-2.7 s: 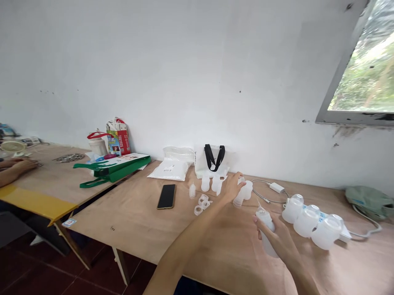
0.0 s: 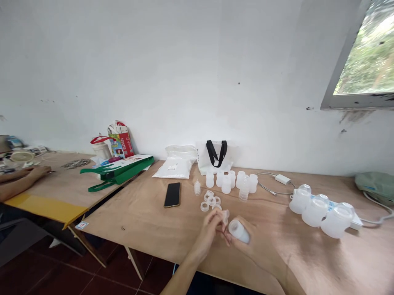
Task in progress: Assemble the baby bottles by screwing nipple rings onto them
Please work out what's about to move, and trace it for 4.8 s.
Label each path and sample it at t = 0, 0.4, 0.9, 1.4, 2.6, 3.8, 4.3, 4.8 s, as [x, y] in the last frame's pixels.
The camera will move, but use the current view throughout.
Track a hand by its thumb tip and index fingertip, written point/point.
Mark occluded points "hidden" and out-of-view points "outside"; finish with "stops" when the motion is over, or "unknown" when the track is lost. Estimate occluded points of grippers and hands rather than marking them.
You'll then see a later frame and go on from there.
translucent baby bottle: [239, 231] [242, 230] [242, 232] [242, 231] [243, 233] [243, 228] [256, 218] [263, 190]
clear silicone nipple: [224, 217] [198, 186] [196, 179] [197, 179] stops
white screw ring: [235, 226] [237, 225] [237, 227] [237, 226] [238, 230] [238, 222] [216, 200] [210, 195]
left hand: [224, 212]/[222, 222] [196, 184]/[195, 197] [198, 178]/[195, 182] [196, 181]/[194, 185] [199, 181]/[197, 178] [246, 221]/[233, 229] [220, 204]/[219, 201] [211, 205]/[214, 200]
right hand: [228, 234]/[233, 236] [231, 233]/[240, 236] [234, 236]/[242, 238] stops

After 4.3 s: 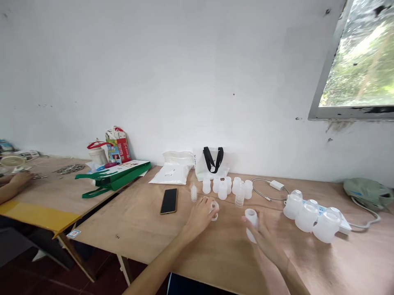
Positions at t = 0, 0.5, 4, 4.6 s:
translucent baby bottle: [252, 225] [258, 197] hidden hidden
white screw ring: [213, 206] [206, 202] hidden hidden
left hand: [217, 210]/[215, 208] [208, 212]/[211, 206] [221, 228]/[212, 244] [200, 234]/[200, 239]
right hand: [247, 218]/[249, 214] [252, 199]/[259, 191] [240, 171]/[241, 168] [252, 210]/[247, 212]

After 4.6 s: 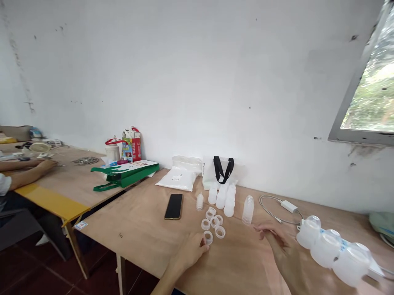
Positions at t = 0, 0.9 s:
translucent baby bottle: [352, 264] [350, 256]
left hand: [206, 245]/[205, 251] [214, 242]/[214, 244]
right hand: [266, 228]/[259, 230] [319, 239]/[328, 225]

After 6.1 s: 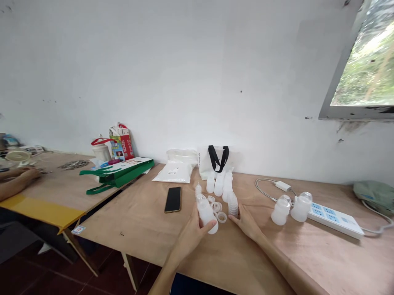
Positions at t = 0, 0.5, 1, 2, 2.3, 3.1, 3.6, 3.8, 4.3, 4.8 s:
translucent baby bottle: [207, 216] [212, 220] [232, 228] [231, 243] [232, 243] [234, 240] [263, 224] [269, 226] [263, 235] [268, 238]
clear bottle cap: [201, 202] [206, 205] [223, 215] [219, 233] [220, 234] [219, 198] [218, 183] [232, 190] [238, 190] [238, 190]
clear silicone nipple: hidden hidden hidden hidden hidden [227, 229] [258, 211] [264, 209] [260, 213] [260, 218]
white screw ring: hidden hidden hidden hidden hidden [229, 233] [258, 216] [263, 215] [257, 220] [260, 223]
left hand: [213, 220]/[202, 200] [219, 224]/[211, 203] [231, 235]/[225, 214] [233, 230]/[222, 238] [232, 230]/[224, 240] unknown
right hand: [231, 215]/[231, 206] [239, 209]/[242, 199] unknown

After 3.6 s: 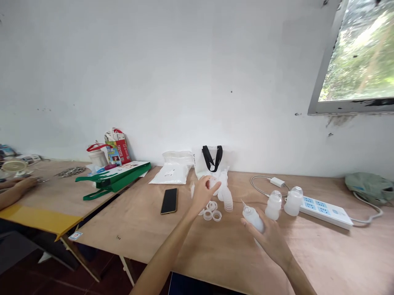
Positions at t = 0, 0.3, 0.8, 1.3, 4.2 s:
translucent baby bottle: [254, 220] [260, 222] [255, 231] [259, 234] [239, 241]
clear bottle cap: [211, 183] [226, 189] stops
clear silicone nipple: [246, 207] [251, 205] [246, 210] [246, 214] [193, 186]
white screw ring: [249, 213] [254, 212] [248, 216] [250, 219] [235, 238]
left hand: [219, 183]/[216, 183] [230, 187]/[227, 188] [245, 204]/[245, 202] [252, 221]/[245, 223] [241, 248]/[246, 234]
right hand: [243, 219]/[245, 217] [248, 217]/[254, 221] [240, 221]/[244, 225] [243, 230]/[247, 232] [234, 252]/[232, 250]

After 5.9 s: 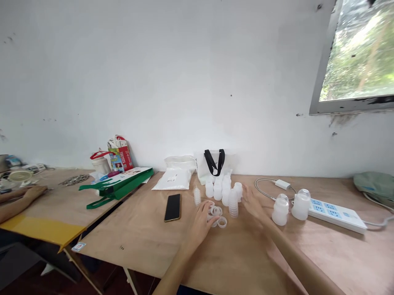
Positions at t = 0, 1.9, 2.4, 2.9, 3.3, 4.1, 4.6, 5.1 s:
translucent baby bottle: [281, 210] [231, 242] [233, 238] [249, 232] [264, 222] [261, 225] [249, 234] [237, 243]
clear bottle cap: [283, 201] [222, 232] [222, 228] [215, 180] [232, 189] stops
clear silicone nipple: hidden hidden hidden [242, 221] [258, 211] [254, 212] [235, 235] [229, 236]
left hand: [217, 216]/[214, 206] [227, 230]/[222, 241] [224, 227]/[227, 230] [220, 175]/[219, 180] [233, 187]/[234, 189] [236, 191]/[229, 178] [243, 243]/[237, 237] [229, 233]/[233, 241]

